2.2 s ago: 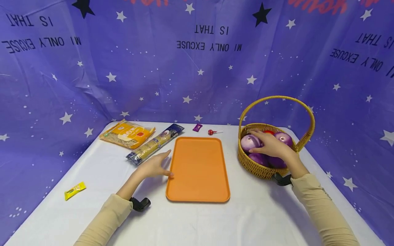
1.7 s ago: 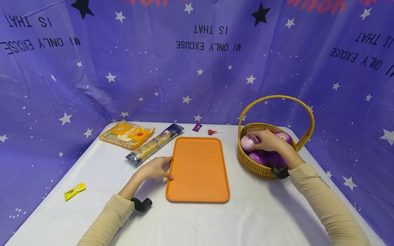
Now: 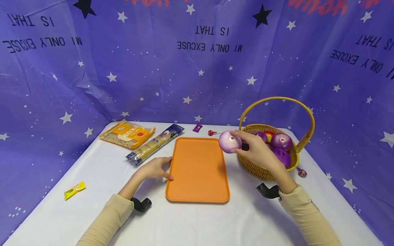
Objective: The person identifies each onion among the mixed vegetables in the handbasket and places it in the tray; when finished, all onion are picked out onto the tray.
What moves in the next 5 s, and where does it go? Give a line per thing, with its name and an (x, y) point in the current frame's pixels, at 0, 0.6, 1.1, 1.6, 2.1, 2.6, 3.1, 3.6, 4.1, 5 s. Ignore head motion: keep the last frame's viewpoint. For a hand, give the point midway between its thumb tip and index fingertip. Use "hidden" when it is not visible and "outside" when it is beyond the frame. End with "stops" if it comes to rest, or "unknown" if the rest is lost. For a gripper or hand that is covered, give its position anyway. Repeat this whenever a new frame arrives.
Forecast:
pale purple onion: (230, 142) (202, 145) (189, 144) (184, 143) stops
right hand: (230, 143) (202, 144) (187, 141) (183, 140) (180, 142) (181, 142) (183, 142) (208, 147) (247, 147) (275, 158)

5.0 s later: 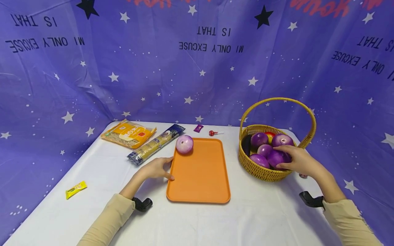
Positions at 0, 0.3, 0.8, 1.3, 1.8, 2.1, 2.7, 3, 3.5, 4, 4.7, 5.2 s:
dark purple onion: (279, 159) (278, 153) (262, 151) (232, 157) (215, 152) (206, 149) (204, 146) stops
right hand: (276, 158) (276, 154) (261, 153) (230, 159) (212, 152) (202, 149) (200, 144) (200, 143) (199, 144) (200, 143) (221, 145) (253, 144)

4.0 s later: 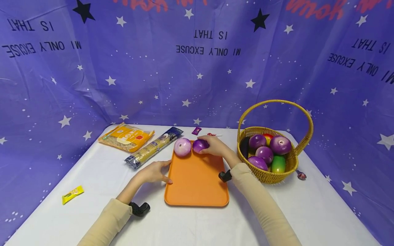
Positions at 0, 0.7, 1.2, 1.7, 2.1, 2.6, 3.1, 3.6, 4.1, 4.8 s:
purple onion with pale top: (281, 146) (281, 146) (281, 146) (280, 145) (280, 145) (279, 144) (277, 140) (262, 146) (228, 157) (195, 159)
right hand: (198, 145) (219, 147) (251, 146) (269, 140) (275, 141) (274, 142) (274, 138) (259, 146) (225, 156) (191, 158)

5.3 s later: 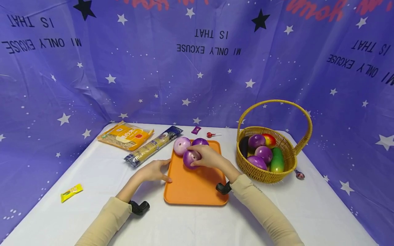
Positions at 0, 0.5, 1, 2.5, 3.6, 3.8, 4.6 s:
right hand: (188, 157) (189, 158) (190, 157) (250, 133) (253, 141) (253, 140) (255, 133)

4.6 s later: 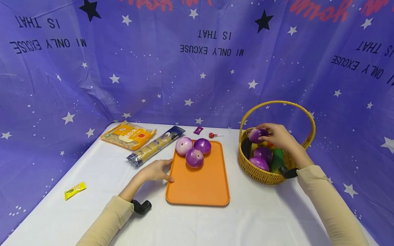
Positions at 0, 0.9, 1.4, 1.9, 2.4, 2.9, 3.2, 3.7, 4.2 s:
purple onion with white underside: (258, 135) (233, 153) (219, 157) (216, 156) stops
right hand: (258, 134) (233, 154) (217, 158) (212, 154) (211, 151) (211, 152) (215, 152) (237, 155) (250, 153)

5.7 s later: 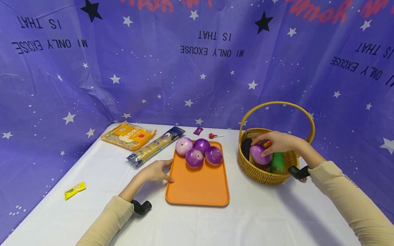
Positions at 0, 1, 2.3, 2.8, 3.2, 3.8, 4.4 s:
large bright purple onion: (260, 154) (217, 172) (191, 179) stops
right hand: (256, 151) (214, 175) (187, 180) (189, 180) (189, 180) (208, 166) (247, 150)

